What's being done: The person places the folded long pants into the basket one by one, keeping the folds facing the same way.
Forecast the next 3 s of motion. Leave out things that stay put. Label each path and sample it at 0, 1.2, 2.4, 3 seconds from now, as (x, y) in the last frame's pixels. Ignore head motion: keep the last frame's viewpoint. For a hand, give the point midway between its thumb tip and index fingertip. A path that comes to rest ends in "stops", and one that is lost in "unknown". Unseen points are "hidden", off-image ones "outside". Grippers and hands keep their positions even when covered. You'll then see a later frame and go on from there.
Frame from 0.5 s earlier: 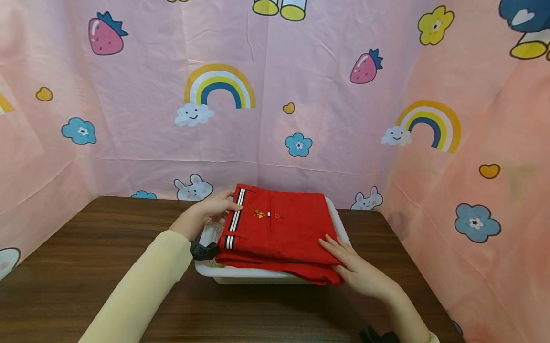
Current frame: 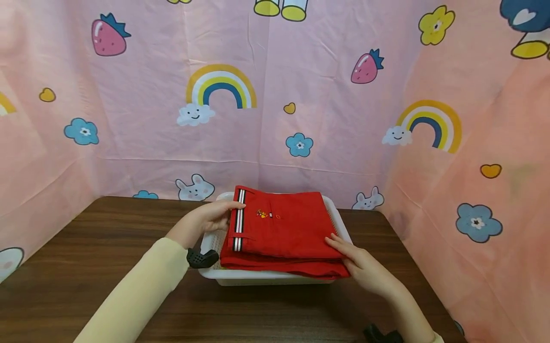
left hand: (237, 205) (231, 201) (225, 223) (224, 222)
right hand: (325, 247) (317, 270) (313, 273) (312, 274)

